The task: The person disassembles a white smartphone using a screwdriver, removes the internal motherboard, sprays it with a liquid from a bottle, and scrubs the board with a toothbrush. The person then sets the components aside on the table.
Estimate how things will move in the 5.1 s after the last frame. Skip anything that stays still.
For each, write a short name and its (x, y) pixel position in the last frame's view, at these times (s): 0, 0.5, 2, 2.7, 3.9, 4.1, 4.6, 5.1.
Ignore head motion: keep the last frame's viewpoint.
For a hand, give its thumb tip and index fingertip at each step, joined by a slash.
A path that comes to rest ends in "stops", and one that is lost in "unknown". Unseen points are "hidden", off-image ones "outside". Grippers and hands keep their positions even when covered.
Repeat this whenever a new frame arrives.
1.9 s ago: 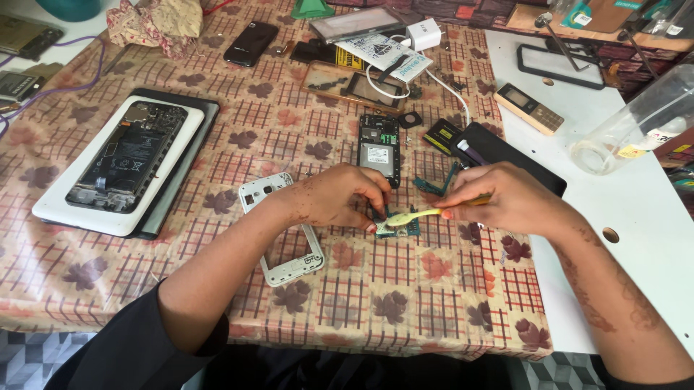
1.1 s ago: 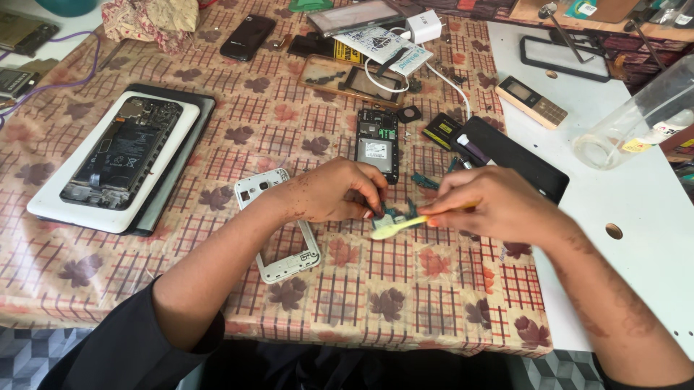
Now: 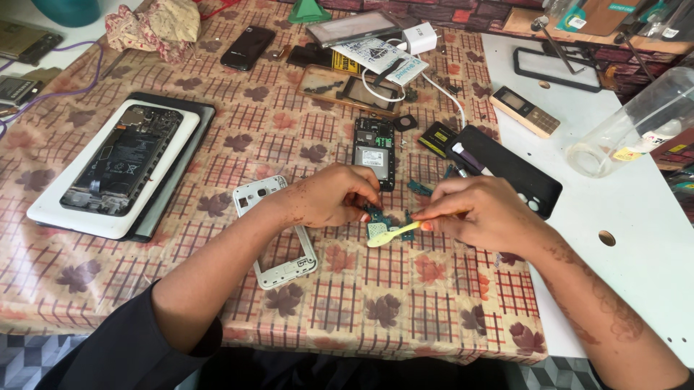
yellow toothbrush: (419, 224) (417, 214) (415, 214) (416, 214) (435, 204) (442, 205) (434, 215) (438, 209)
left hand: (364, 224)/(378, 208) (362, 218)/(377, 211) (360, 217)/(375, 209) (361, 217)/(375, 210) (360, 213)/(378, 204) (366, 229)/(382, 199) (366, 249)/(384, 204) (367, 248)/(384, 201)
right hand: (432, 231)/(414, 219) (436, 221)/(421, 212) (435, 224)/(418, 214) (436, 224)/(419, 211) (443, 214)/(434, 198) (452, 220)/(440, 195) (443, 226)/(435, 211) (448, 221)/(440, 205)

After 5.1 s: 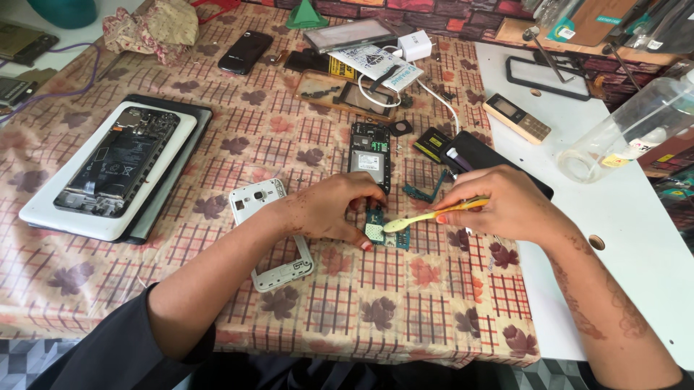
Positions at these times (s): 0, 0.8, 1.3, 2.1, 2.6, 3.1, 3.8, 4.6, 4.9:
yellow toothbrush: (435, 213) (405, 218) (416, 207) (426, 200) (414, 202) (424, 196) (417, 202) (422, 213) (417, 208)
left hand: (364, 252)/(381, 205) (365, 254)/(379, 206) (366, 255)/(382, 198) (367, 256)/(381, 197) (366, 256)/(380, 194) (366, 254)/(379, 194) (368, 252)/(380, 189) stops
right hand: (444, 226)/(437, 210) (414, 230)/(415, 218) (422, 218)/(422, 206) (434, 211)/(438, 200) (419, 211)/(422, 198) (435, 207)/(431, 191) (425, 213)/(427, 202) (430, 226)/(425, 215) (426, 221)/(425, 210)

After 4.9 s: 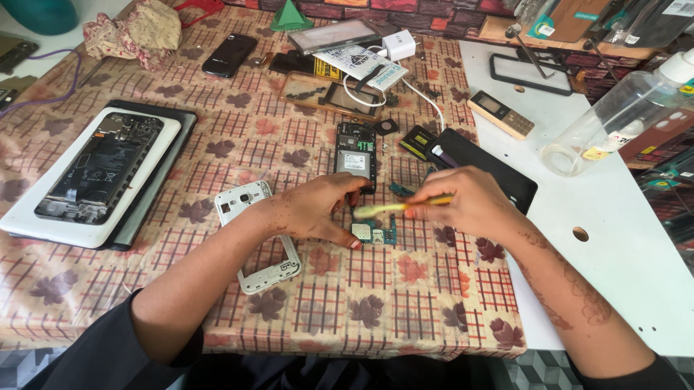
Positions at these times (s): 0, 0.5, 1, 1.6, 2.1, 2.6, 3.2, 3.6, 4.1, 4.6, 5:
yellow toothbrush: (403, 206) (419, 200) (430, 178) (413, 176) (443, 190) (431, 189) (427, 202) (419, 204) (416, 199) (412, 202) (417, 207)
left hand: (355, 253)/(366, 184) (351, 251)/(368, 184) (356, 255)/(383, 227) (351, 257)/(378, 204) (355, 259)/(380, 198) (350, 255)/(372, 216) (351, 253)/(369, 226) (351, 254)/(360, 232) stops
right hand: (413, 219)/(412, 208) (428, 211)/(419, 197) (432, 188)/(428, 177) (419, 186)/(415, 176) (450, 201)/(443, 190) (441, 199)/(439, 187) (436, 209)/(432, 201) (428, 215)/(426, 202) (425, 209)/(423, 201) (419, 212)/(419, 202) (425, 217)/(424, 208)

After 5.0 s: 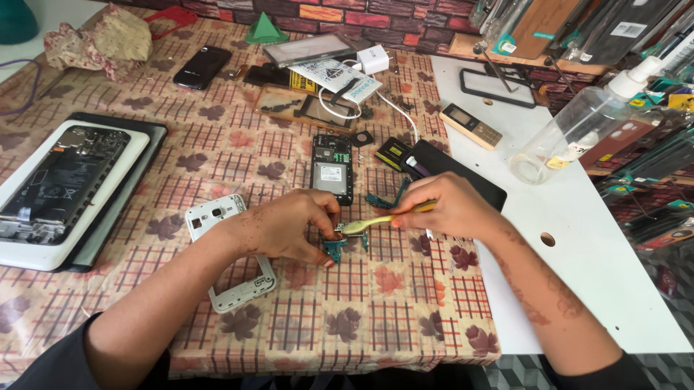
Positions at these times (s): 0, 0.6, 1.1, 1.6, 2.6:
yellow toothbrush: (390, 218) (393, 211) (385, 205) (361, 217) (380, 212)
left hand: (325, 270)/(333, 244) (325, 269)/(330, 242) (324, 255)/(327, 224) (319, 251)/(316, 221) (327, 277)/(327, 220)
right hand: (398, 228)/(397, 219) (401, 221)/(398, 209) (389, 213)/(390, 202) (368, 224)/(369, 213) (389, 222)/(387, 208)

